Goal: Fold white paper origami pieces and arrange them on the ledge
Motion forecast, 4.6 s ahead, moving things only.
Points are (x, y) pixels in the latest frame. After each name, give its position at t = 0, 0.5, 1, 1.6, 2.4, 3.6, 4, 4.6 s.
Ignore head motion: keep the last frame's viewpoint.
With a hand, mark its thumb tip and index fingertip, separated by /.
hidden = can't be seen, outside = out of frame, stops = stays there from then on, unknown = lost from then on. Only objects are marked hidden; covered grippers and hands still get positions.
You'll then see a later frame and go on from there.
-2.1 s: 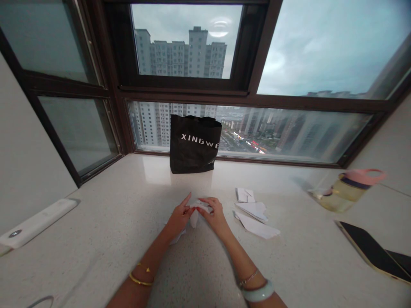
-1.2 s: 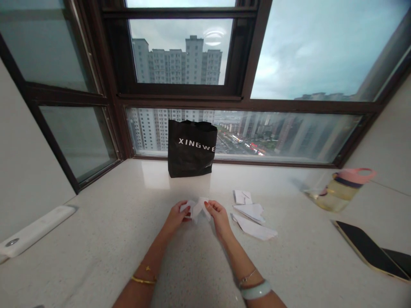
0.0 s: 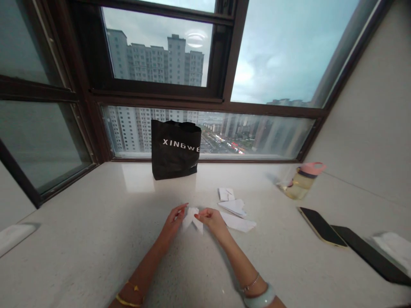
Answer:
white chevron-shaped origami piece: (196, 220) (243, 240) (245, 238) (246, 241) (246, 241) (232, 242) (193, 243) hidden
small angular white origami piece: (188, 219) (235, 244) (234, 240) (234, 241) (234, 241) hidden hidden hidden
long boat-shaped white origami piece: (238, 223) (238, 223) (238, 223) (238, 223) (238, 223) (195, 225) (183, 226) hidden
triangular white origami piece: (233, 206) (233, 206) (233, 206) (233, 206) (233, 206) (227, 222) (192, 214) hidden
square white origami piece: (226, 194) (226, 194) (226, 194) (226, 194) (226, 194) (182, 210) (177, 207) (175, 205)
left hand: (184, 212)/(187, 207) (184, 216)/(188, 212) (182, 216)/(186, 212) (177, 220)/(181, 219) (179, 222)/(183, 220) (177, 215)/(178, 207) (179, 216)/(178, 208) (184, 207)/(188, 203)
right hand: (196, 216)/(200, 221) (243, 238)/(246, 243) (250, 234)/(248, 226) (179, 238)/(187, 215) (184, 229)/(186, 220) (226, 228)/(233, 214) (189, 224)/(196, 214) (188, 206)/(188, 197)

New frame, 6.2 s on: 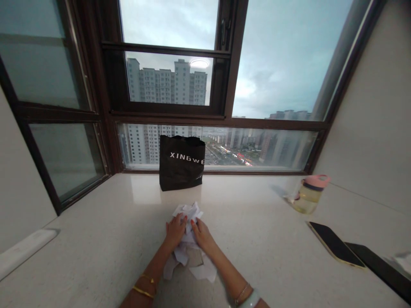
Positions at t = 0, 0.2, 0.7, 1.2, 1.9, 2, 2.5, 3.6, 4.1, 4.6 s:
triangular white origami piece: hidden hidden hidden hidden (189, 235) (190, 234) (187, 215) (171, 225) stops
left hand: (184, 219)/(184, 215) (183, 222)/(179, 213) (183, 242)/(183, 215) (183, 222)/(184, 216) (179, 223)/(182, 217) (180, 220)/(182, 216) (182, 216)/(182, 222) (164, 210)/(168, 205) (168, 213)/(171, 207) (165, 210)/(172, 205)
right hand: (192, 220)/(192, 218) (197, 216)/(195, 213) (203, 253)/(203, 221) (197, 218)/(198, 212) (193, 222)/(194, 213) (194, 219)/(195, 212) (196, 215)/(197, 210) (189, 233)/(184, 228) (200, 214)/(198, 214) (203, 210)/(201, 215)

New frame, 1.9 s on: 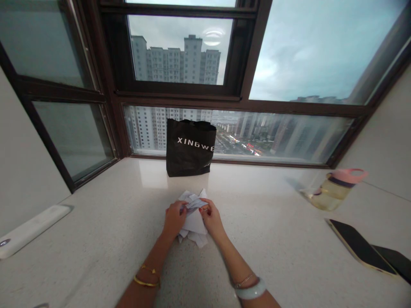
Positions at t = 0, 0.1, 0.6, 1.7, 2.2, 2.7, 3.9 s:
triangular white origami piece: (195, 222) (196, 221) (194, 202) (177, 211) (177, 212) (177, 213) (164, 208)
left hand: (185, 209)/(188, 203) (186, 206)/(188, 203) (188, 203)/(188, 209) (170, 196)/(174, 191) (174, 199)/(177, 193) (171, 196)/(179, 192) (157, 192)/(163, 186)
right hand: (200, 209)/(200, 201) (201, 207)/(202, 200) (203, 203)/(204, 198) (195, 220)/(190, 214) (208, 203)/(205, 202) (211, 199)/(209, 203) (196, 190)/(196, 192)

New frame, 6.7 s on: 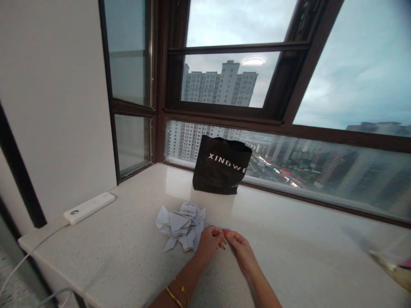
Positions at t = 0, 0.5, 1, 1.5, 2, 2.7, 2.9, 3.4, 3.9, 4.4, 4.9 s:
triangular white origami piece: (163, 217) (163, 217) (163, 217) (163, 217) (163, 217) hidden hidden hidden (204, 223) (185, 218) (202, 227)
triangular white origami piece: (178, 222) (178, 222) (178, 222) (178, 222) (193, 229) (217, 240) (223, 242) (218, 242) (214, 240) (210, 238) (205, 236)
square white origami piece: (189, 210) (189, 210) (189, 210) (189, 210) (200, 214) (223, 220) (227, 219) (223, 220) stops
left hand: (224, 234)/(224, 238) (221, 225)/(223, 235) (222, 224)/(221, 235) (224, 228)/(224, 235) (202, 209)/(202, 211) (223, 232)/(219, 223) (215, 226)/(213, 218) (197, 224)/(196, 216) (202, 213)/(206, 211) (184, 206)/(185, 200) (204, 213)/(209, 213)
right hand: (228, 235)/(225, 237) (236, 232)/(234, 231) (238, 230)/(235, 232) (239, 228)/(237, 237) (244, 227)/(235, 232) unknown

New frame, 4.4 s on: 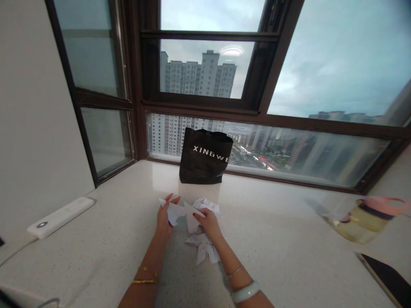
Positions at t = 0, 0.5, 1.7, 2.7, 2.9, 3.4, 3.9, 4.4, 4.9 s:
triangular white origami piece: (172, 211) (189, 217) (178, 218) (188, 213) (186, 215) (195, 224) (224, 213) (248, 211) (252, 209)
triangular white origami piece: (198, 226) (194, 225) (184, 216) (188, 218) (187, 219) (197, 223) (225, 214) (249, 212) (254, 211)
left hand: (171, 200)/(172, 195) (191, 204)/(196, 204) (174, 203)/(179, 200) (185, 201)/(195, 201) (184, 202)/(193, 202) (187, 203)/(194, 209) (196, 210)/(203, 207) (183, 202)/(194, 200) (189, 207)/(193, 202)

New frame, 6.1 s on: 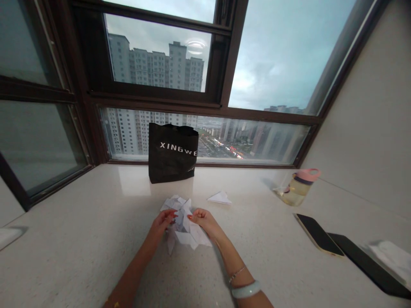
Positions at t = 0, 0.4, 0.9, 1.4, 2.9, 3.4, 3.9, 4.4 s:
long boat-shaped white origami piece: (195, 229) (197, 222) (173, 214) (144, 205) (162, 210) (176, 224) (144, 207) (141, 205)
square white origami piece: (175, 205) (175, 205) (175, 205) (175, 205) (190, 205) (180, 223) (148, 205) (146, 203)
left hand: (174, 217)/(175, 214) (175, 216)/(178, 219) (171, 214)/(171, 217) (142, 208)/(140, 210) (163, 210)/(162, 202) (174, 218)/(176, 213) (142, 205)/(144, 199) (138, 204)/(141, 198)
right hand: (189, 216)/(194, 220) (196, 210)/(195, 205) (187, 215)/(184, 208) (188, 209)/(186, 210) (194, 209)/(196, 217) (183, 222)/(185, 217) (188, 209)/(188, 208) (178, 200)/(179, 204)

